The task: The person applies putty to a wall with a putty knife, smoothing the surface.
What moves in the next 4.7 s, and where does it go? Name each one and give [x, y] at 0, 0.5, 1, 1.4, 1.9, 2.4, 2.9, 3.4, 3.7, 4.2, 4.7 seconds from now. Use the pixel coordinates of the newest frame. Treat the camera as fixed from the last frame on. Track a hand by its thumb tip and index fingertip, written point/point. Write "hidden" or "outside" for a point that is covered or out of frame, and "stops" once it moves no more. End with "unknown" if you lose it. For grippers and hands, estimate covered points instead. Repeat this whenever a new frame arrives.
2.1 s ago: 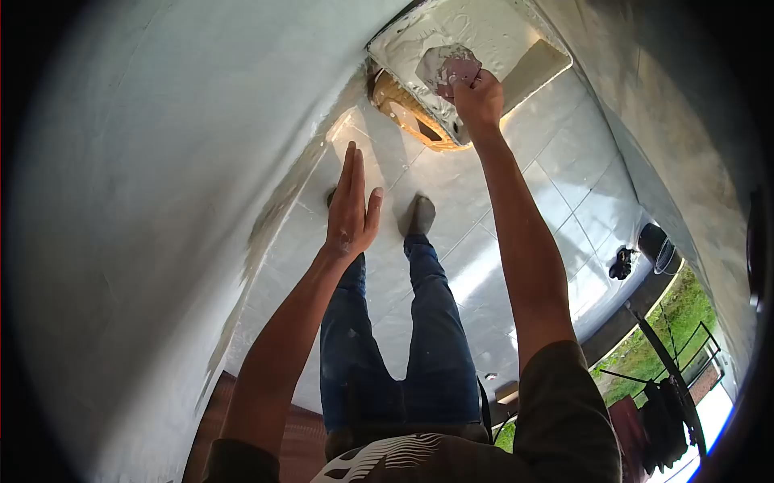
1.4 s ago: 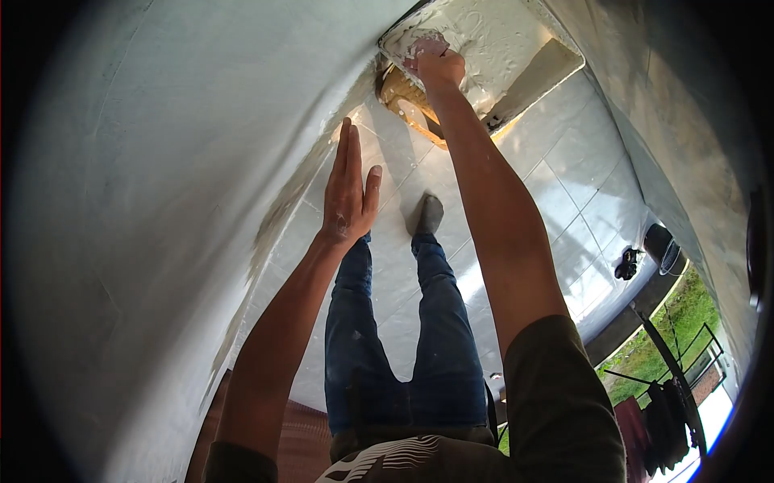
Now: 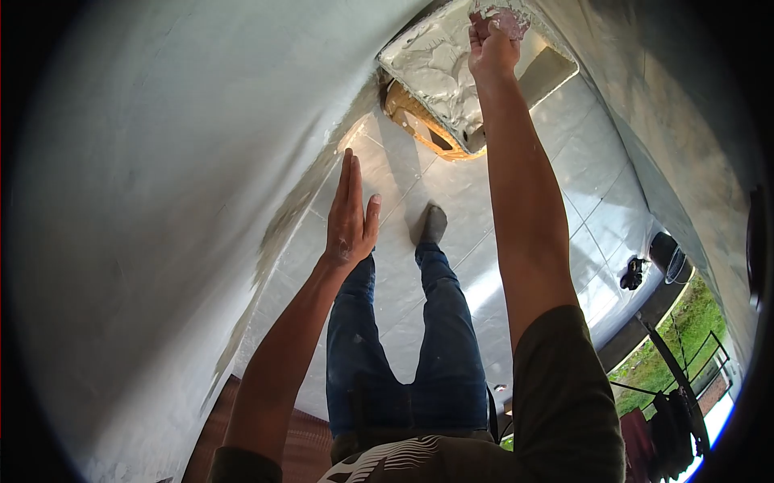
pink plastic putty scraper: [501, 21] [632, 58] hidden hidden hidden hidden hidden hidden hidden hidden hidden
left hand: [376, 194]/[353, 156] [462, 222]/[413, 97] unknown
right hand: [492, 22]/[500, 17] [620, 89]/[627, 71] unknown

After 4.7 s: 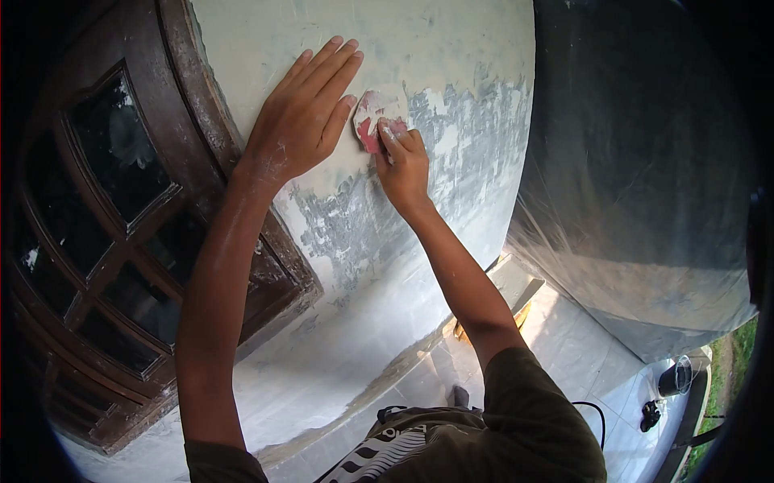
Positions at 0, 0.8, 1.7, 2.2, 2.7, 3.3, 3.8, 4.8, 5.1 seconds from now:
pink plastic putty scraper: [380, 120] [366, 180] [401, 121] [395, 143] [385, 178] [384, 173] [383, 197] [376, 150] [386, 170]
left hand: [342, 95]/[358, 56] [355, 47]/[375, 24] [350, 67]/[374, 46] [354, 70]/[380, 48] [358, 70]/[384, 50] [352, 77]/[378, 55] [348, 79]/[373, 56] [355, 69]/[382, 47] [348, 72]/[374, 48]
right hand: [381, 154]/[380, 124] [372, 203]/[371, 176] [401, 150]/[404, 123] [397, 175]/[397, 146] [387, 210]/[386, 180] [387, 208]/[384, 178] [386, 220]/[385, 193] [379, 179]/[377, 150] [386, 198]/[387, 172]

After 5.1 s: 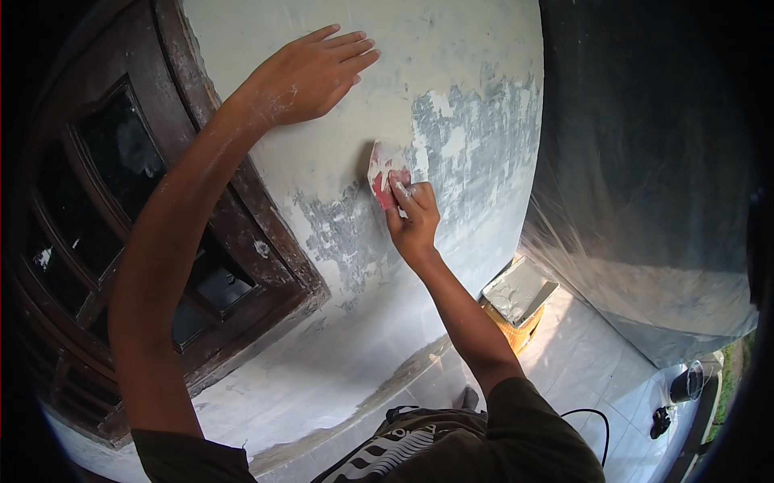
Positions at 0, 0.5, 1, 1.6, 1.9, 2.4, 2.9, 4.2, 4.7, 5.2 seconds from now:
pink plastic putty scraper: [389, 173] [374, 200] [385, 183] [393, 189] [400, 132] [384, 152] [376, 202] [404, 130] [372, 169] [345, 196]
left hand: [346, 76]/[371, 51] [354, 80]/[378, 56] [358, 82]/[381, 58] [359, 79]/[381, 56] [359, 82]/[380, 60] [351, 73]/[373, 49] [355, 79]/[377, 55] [362, 85]/[384, 61] [356, 89]/[379, 64] [350, 90]/[373, 64]
right hand: [390, 201]/[390, 175] [380, 225]/[377, 198] [385, 215]/[385, 188] [392, 219]/[394, 192] [398, 163]/[403, 137] [388, 188]/[387, 153] [377, 232]/[377, 205] [397, 160]/[405, 131] [370, 204]/[371, 173] [346, 228]/[345, 199]

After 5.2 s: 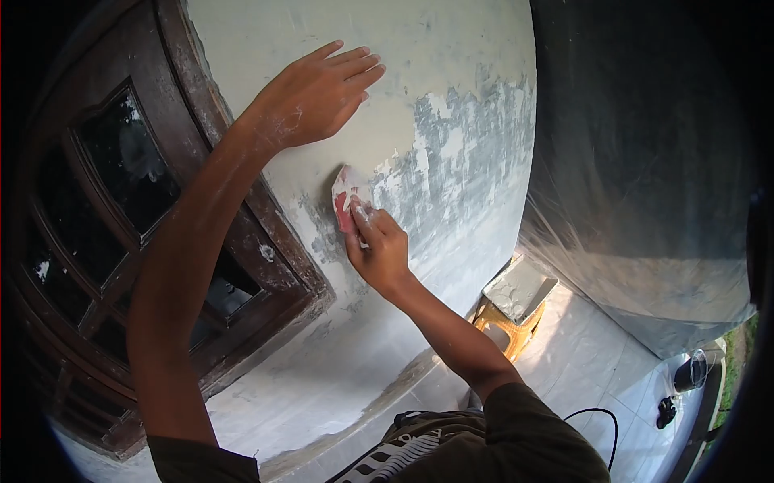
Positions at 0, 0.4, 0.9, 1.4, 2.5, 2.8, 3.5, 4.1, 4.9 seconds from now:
pink plastic putty scraper: [351, 197] [353, 148] [399, 141] [404, 148] [400, 156] [382, 205] [374, 204] [386, 164] [378, 133]
left hand: [355, 92]/[376, 67] [355, 86]/[380, 61] [366, 88]/[387, 64] [365, 91]/[388, 68] [368, 90]/[391, 65] [372, 92]/[393, 67] [378, 89]/[399, 63] [378, 88]/[399, 63] [371, 86]/[393, 60]
right hand: [352, 229]/[351, 199] [348, 182]/[351, 159] [387, 167]/[397, 145] [390, 180]/[398, 154] [389, 190]/[397, 161] [377, 235]/[380, 211] [374, 235]/[374, 209] [381, 197]/[385, 171] [363, 163]/[372, 144]

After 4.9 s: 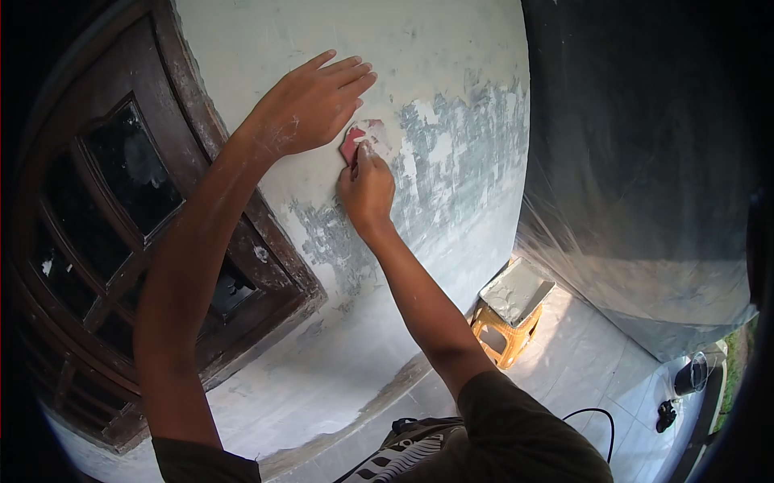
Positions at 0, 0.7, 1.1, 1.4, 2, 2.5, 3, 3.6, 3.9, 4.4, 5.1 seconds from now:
pink plastic putty scraper: [363, 141] [317, 186] [394, 125] [340, 207] [322, 217] [312, 226] [307, 231] [363, 178] [380, 174] [317, 285] [508, 198]
right hand: [349, 171]/[357, 153] [320, 222]/[317, 192] [389, 160]/[392, 133] [343, 236]/[341, 210] [328, 251]/[324, 223] [315, 259]/[310, 236] [312, 264]/[308, 242] [355, 210]/[360, 185] [371, 208]/[377, 182] [327, 311]/[317, 283] [512, 210]/[508, 204]

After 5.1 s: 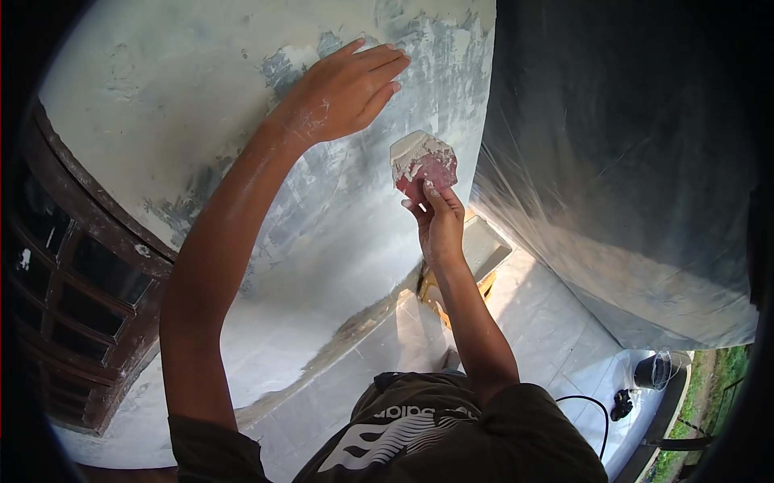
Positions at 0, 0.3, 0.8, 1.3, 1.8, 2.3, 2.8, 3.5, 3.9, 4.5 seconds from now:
pink plastic putty scraper: [423, 167] [477, 169] [484, 230] [453, 273] [439, 287] [448, 309] [458, 281] [439, 270] [447, 257] [434, 251]
left hand: [388, 84]/[404, 60] [455, 125]/[457, 106] [460, 207]/[458, 196] [434, 255]/[433, 250] [424, 269]/[425, 263] [426, 270]/[425, 265] [427, 271]/[425, 268] [423, 263]/[421, 261] [421, 264]/[419, 261] [419, 274]/[417, 260]
right hand: [427, 184]/[421, 175] [477, 184]/[473, 176] [483, 238]/[480, 237] [452, 282]/[450, 278] [438, 296]/[438, 295] [447, 312]/[446, 312] [464, 286]/[463, 284] [447, 274]/[445, 274] [448, 259]/[450, 260] [433, 252]/[437, 255]

